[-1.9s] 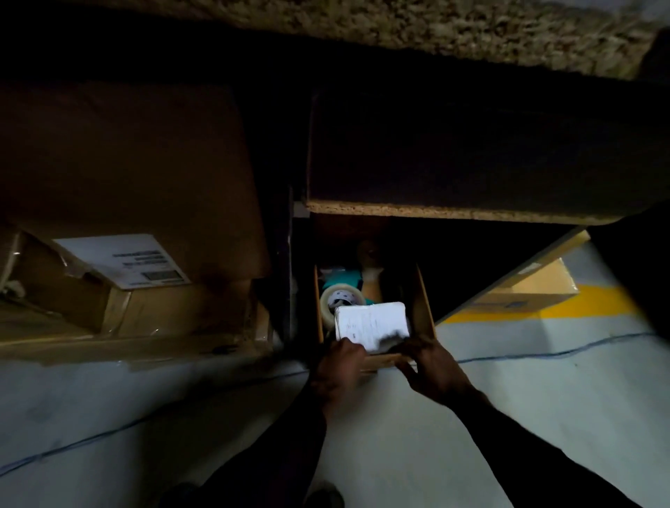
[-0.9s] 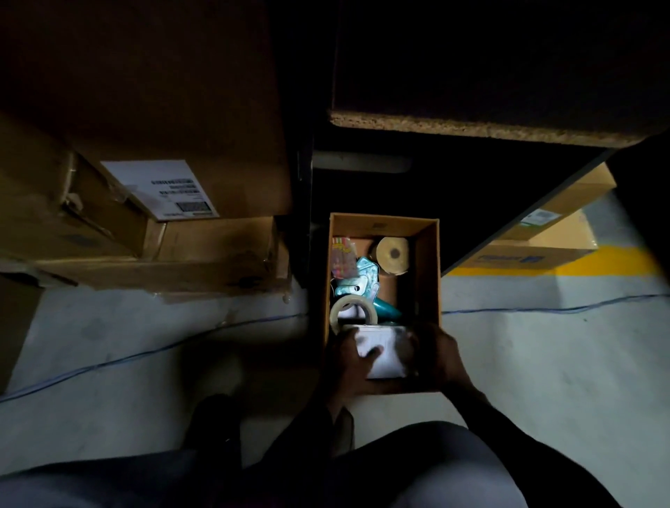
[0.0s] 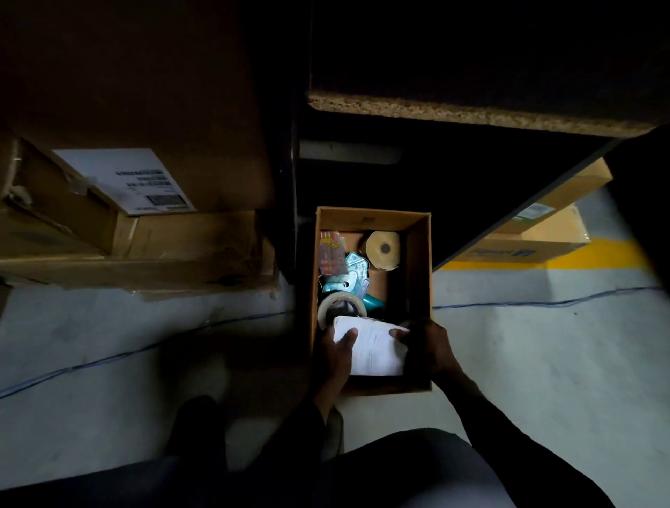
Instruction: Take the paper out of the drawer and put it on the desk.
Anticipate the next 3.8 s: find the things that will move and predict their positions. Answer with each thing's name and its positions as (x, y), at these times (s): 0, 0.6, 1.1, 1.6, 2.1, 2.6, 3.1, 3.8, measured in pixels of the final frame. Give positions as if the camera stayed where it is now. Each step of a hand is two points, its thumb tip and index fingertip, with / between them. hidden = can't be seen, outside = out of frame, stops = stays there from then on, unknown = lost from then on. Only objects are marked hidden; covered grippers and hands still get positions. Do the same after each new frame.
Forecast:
stack of white paper: (371, 347) (398, 297) (291, 191) hidden outside outside outside outside
left hand: (360, 330)/(341, 325) (367, 266)/(357, 259) unknown
right hand: (393, 332)/(398, 332) (437, 269)/(429, 269) unknown

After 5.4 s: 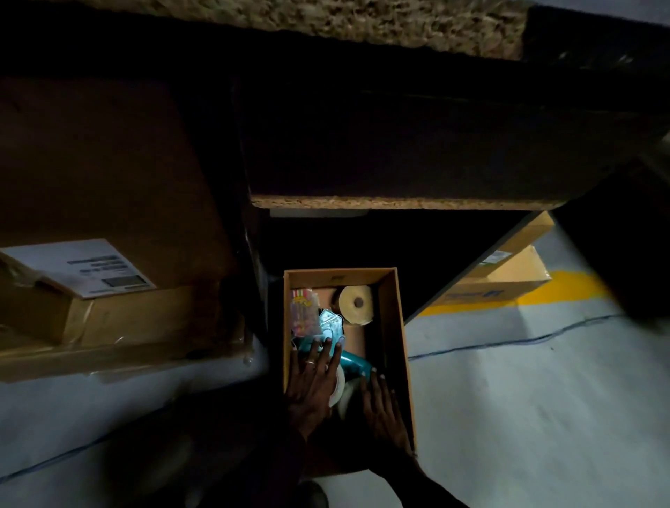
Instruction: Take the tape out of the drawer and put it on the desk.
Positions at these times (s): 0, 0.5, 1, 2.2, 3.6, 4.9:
clear packing tape roll: hidden hidden (330, 378) (450, 412) hidden outside
clear packing tape roll: hidden hidden (361, 400) (572, 448) hidden outside

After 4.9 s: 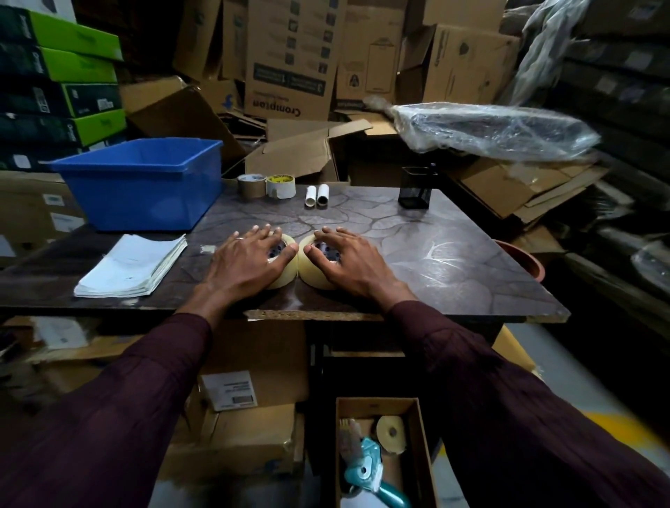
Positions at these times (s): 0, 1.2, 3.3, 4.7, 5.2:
white label roll: outside outside hidden hidden (378, 467)
white label roll: outside outside hidden hidden (411, 498)
left hand: (294, 246)/(279, 227) (389, 484)/(381, 439) unknown
right hand: (307, 248)/(316, 234) (431, 424)/(427, 412) unknown

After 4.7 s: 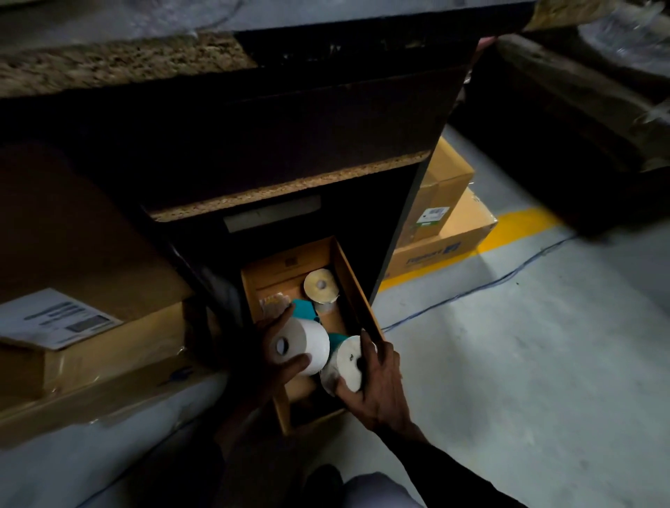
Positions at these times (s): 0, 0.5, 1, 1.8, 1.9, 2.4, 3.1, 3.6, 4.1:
white label roll: hidden (304, 346) (296, 324) hidden hidden outside outside outside outside
white label roll: hidden (351, 359) (363, 323) hidden hidden outside outside outside outside

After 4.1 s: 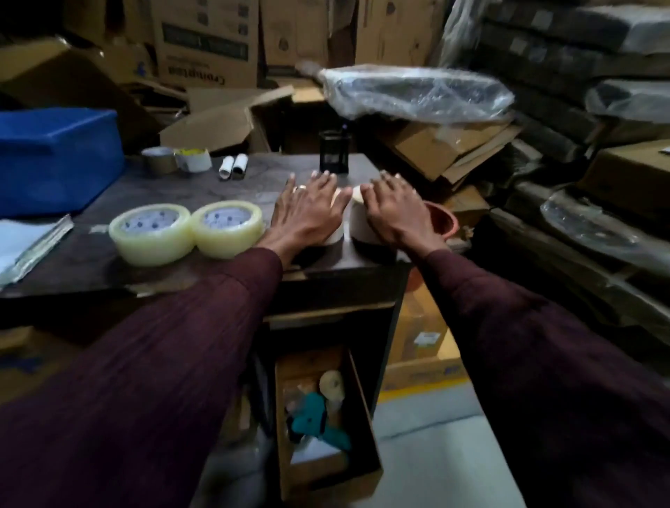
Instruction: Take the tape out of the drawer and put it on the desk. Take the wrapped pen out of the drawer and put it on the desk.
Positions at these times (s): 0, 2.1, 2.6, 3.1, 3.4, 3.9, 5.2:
plastic-wrapped colored pens: (294, 398) hidden hidden (314, 391) (322, 382) (334, 372) (286, 191)

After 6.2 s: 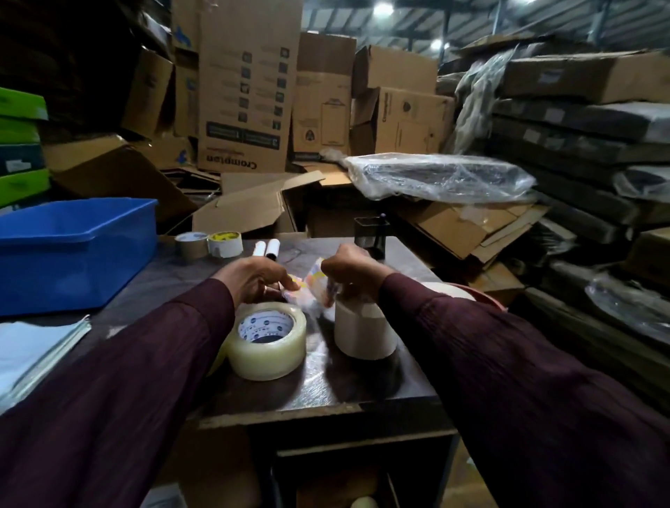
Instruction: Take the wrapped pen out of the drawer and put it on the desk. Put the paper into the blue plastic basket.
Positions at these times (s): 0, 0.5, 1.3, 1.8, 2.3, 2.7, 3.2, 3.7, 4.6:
stack of white paper: (33, 356) (33, 356) (33, 356) (33, 356) (33, 356) (33, 356) (33, 356) (33, 356) (15, 364)
left hand: (296, 294)/(290, 286) (291, 304)/(285, 297) (302, 342)/(282, 300) (295, 326)/(277, 292) (254, 298)/(242, 286) (199, 298)/(183, 308) (169, 315)/(164, 308) (131, 304)/(141, 299) outside
right hand: (333, 270)/(333, 275) (322, 298)/(333, 294) (340, 289)/(355, 288) (334, 281)/(346, 279) (336, 281)/(362, 268) (331, 312)/(368, 331) (294, 277)/(354, 302) (235, 279)/(277, 281) (52, 305)/(65, 343)

